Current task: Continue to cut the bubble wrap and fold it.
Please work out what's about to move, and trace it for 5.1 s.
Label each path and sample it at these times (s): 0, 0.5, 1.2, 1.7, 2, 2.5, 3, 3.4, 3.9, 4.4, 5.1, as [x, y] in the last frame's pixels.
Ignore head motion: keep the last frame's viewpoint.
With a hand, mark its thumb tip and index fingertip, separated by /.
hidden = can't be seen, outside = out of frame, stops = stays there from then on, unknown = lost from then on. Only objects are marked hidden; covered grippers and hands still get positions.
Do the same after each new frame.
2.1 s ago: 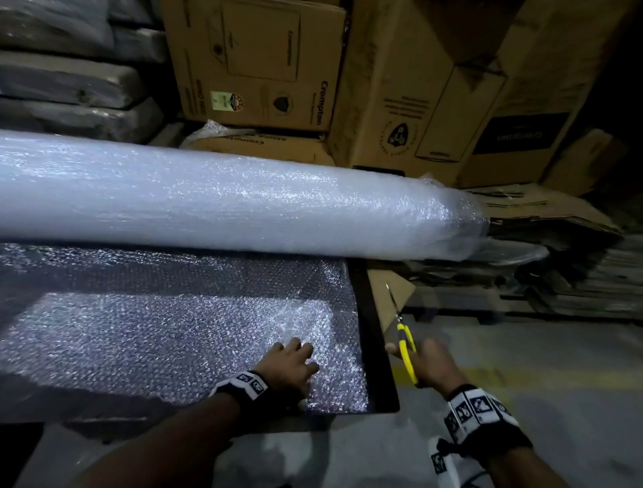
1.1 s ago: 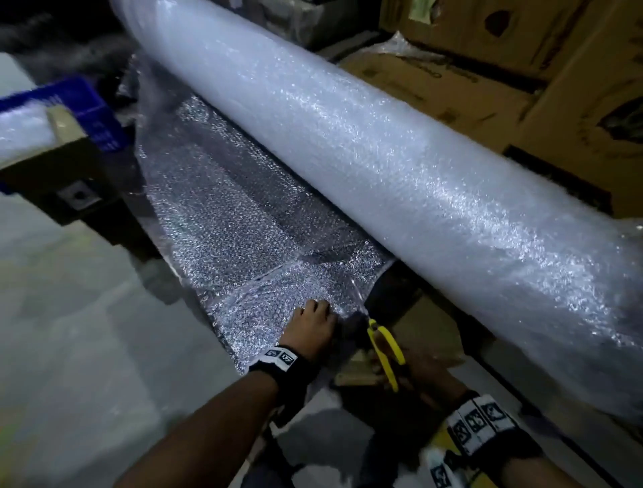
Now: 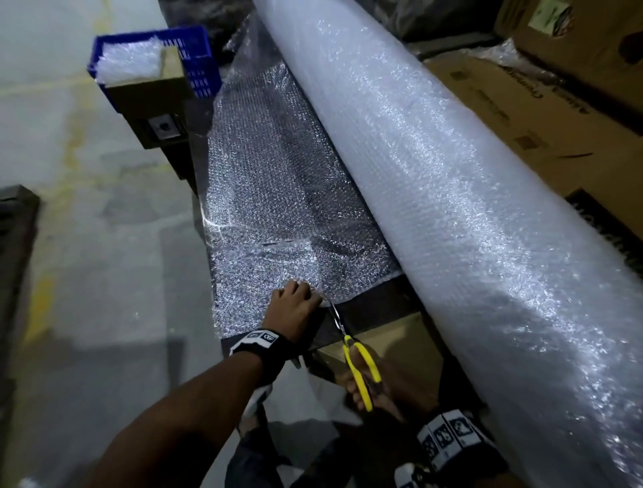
yellow-handled pliers: [351, 348] [343, 345] [340, 343] [341, 344] [339, 339] [337, 332] [335, 327] [336, 326] [338, 329] [337, 325] [332, 312]
left hand: [322, 317]/[315, 305] [320, 316]/[313, 309] [319, 323]/[312, 314] [319, 312]/[310, 306] [318, 317]/[310, 307] [318, 317]/[310, 309] [316, 333]/[311, 313] [318, 322]/[311, 307] [308, 313]/[307, 283] [307, 314]/[306, 285] [305, 316]/[305, 272]
right hand: [351, 347]/[346, 366] [336, 353]/[337, 380] [325, 347]/[332, 372] [321, 348]/[315, 377] unknown

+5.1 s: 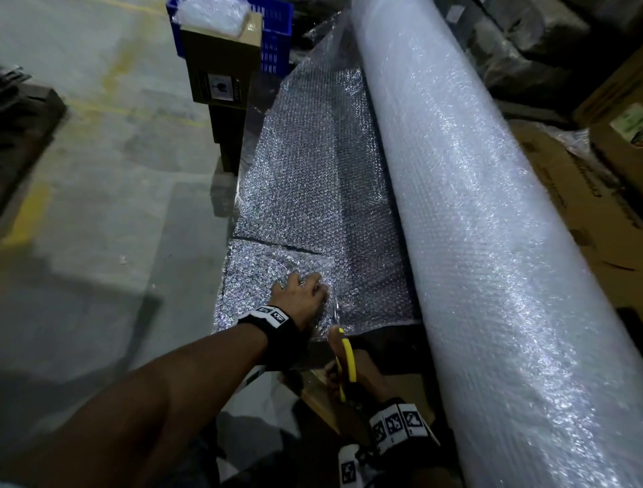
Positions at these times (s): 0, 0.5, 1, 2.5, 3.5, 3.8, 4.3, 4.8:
yellow-handled pliers: [344, 340] [342, 334] [346, 325] [342, 312] [347, 298] [350, 295] [353, 289] [350, 282]
right hand: [327, 330]/[330, 372] [325, 323]/[333, 360] [332, 310]/[338, 348] [327, 302]/[333, 336] [335, 282]/[340, 323] [334, 287]/[347, 319] [338, 279]/[348, 312] [330, 284]/[351, 305]

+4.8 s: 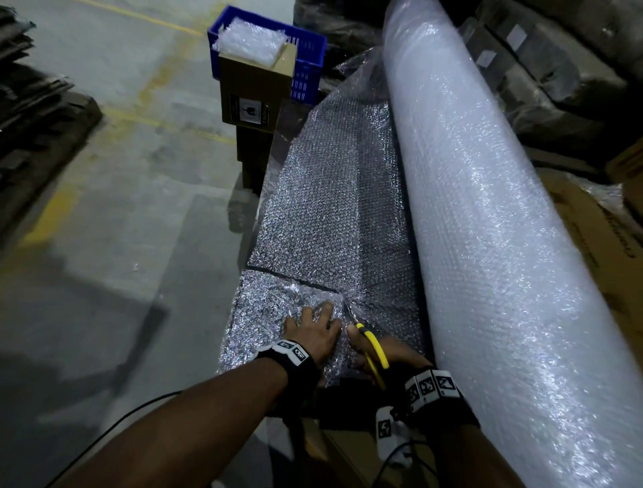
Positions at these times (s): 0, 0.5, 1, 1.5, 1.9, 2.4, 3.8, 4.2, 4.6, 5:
yellow-handled pliers: [366, 335] [366, 334] [371, 371] [385, 372] [374, 376] [305, 399] [260, 364] stops
small square bubble wrap piece: [283, 322] [283, 322] [283, 322] [291, 332] [290, 331] [251, 325] [286, 197] [271, 228] [296, 237] [302, 242]
left hand: [315, 362]/[335, 319] [312, 373]/[335, 318] [315, 371]/[335, 320] [307, 330]/[306, 296] [269, 310]/[243, 314] [230, 294]/[224, 289] [290, 176]/[298, 184] [302, 155]/[291, 195] [307, 211]/[303, 202] [318, 217]/[318, 213]
right hand: [343, 329]/[363, 353] [344, 337]/[359, 358] [363, 390]/[362, 403] [371, 383]/[380, 413] [352, 373]/[346, 422] [284, 397]/[260, 436] [272, 267]/[245, 258] [266, 254]/[262, 254] [291, 266]/[280, 269] [288, 274]/[283, 266]

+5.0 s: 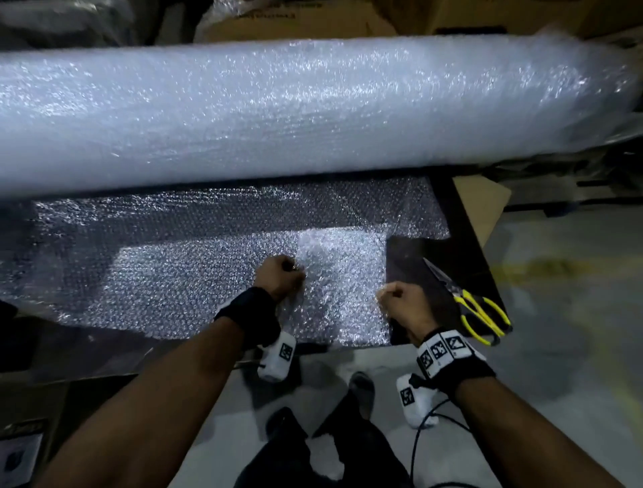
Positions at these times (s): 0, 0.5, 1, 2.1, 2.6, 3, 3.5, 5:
small square bubble wrap piece: [341, 288] [338, 287] [337, 290] [333, 291] stops
left hand: [304, 274]/[299, 275] [299, 273]/[293, 270] [296, 277]/[295, 277] [314, 294]/[316, 253] [302, 273]/[290, 236] [301, 295]/[304, 250] [296, 294]/[298, 274] [385, 330]/[373, 301]
right hand: [379, 296]/[378, 301] [374, 290]/[382, 289] [372, 297]/[379, 297] [353, 291]/[357, 254] [353, 296]/[361, 254] [352, 298]/[360, 255] [354, 299]/[360, 257] [478, 323]/[483, 305]

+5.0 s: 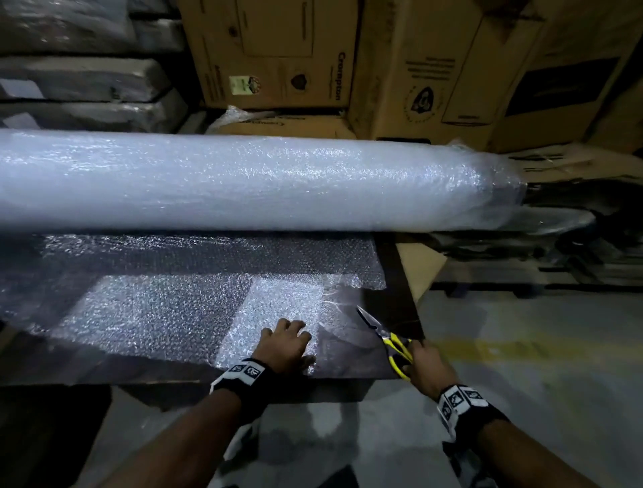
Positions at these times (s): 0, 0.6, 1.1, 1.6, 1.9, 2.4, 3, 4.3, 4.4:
yellow-handled pliers: [389, 340] [359, 310] [366, 284] [375, 280] [371, 274] [362, 276] [359, 276] [351, 274] [350, 273]
left hand: [312, 356]/[306, 332] [323, 330]/[310, 317] [319, 310]/[311, 302] [322, 293]/[307, 291] [322, 296]/[310, 293] stops
right hand: [403, 363]/[409, 347] [369, 324]/[376, 335] [367, 287]/[376, 297] [372, 280]/[388, 295] [372, 274]/[385, 286] [360, 277]/[373, 290] [357, 281]/[374, 290] [343, 278]/[366, 287] [340, 275]/[364, 288]

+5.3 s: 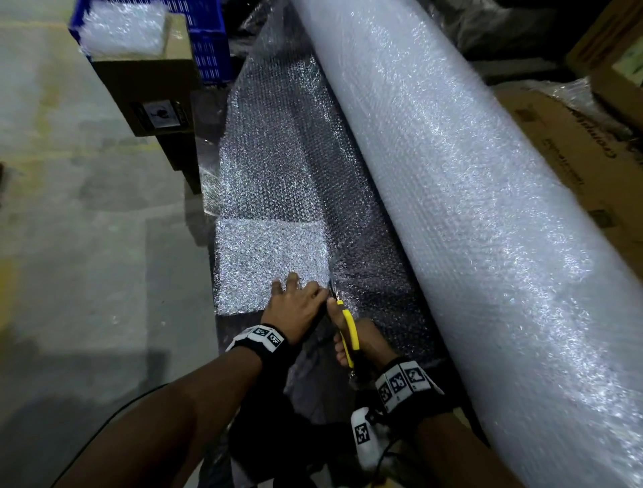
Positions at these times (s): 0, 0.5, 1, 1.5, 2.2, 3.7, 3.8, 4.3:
yellow-handled pliers: [344, 315] [343, 303] [343, 293] [343, 289] [340, 273] [339, 262] [341, 267] [338, 259]
left hand: [317, 310]/[318, 293] [315, 308]/[320, 285] [315, 315]/[317, 294] [302, 292]/[315, 255] [309, 297]/[314, 244] stops
right hand: [325, 301]/[334, 336] [331, 282]/[330, 318] [326, 275]/[333, 313] [323, 275]/[334, 314] [325, 258]/[342, 294] [323, 244]/[335, 282] [328, 247]/[339, 284] [322, 251]/[340, 272]

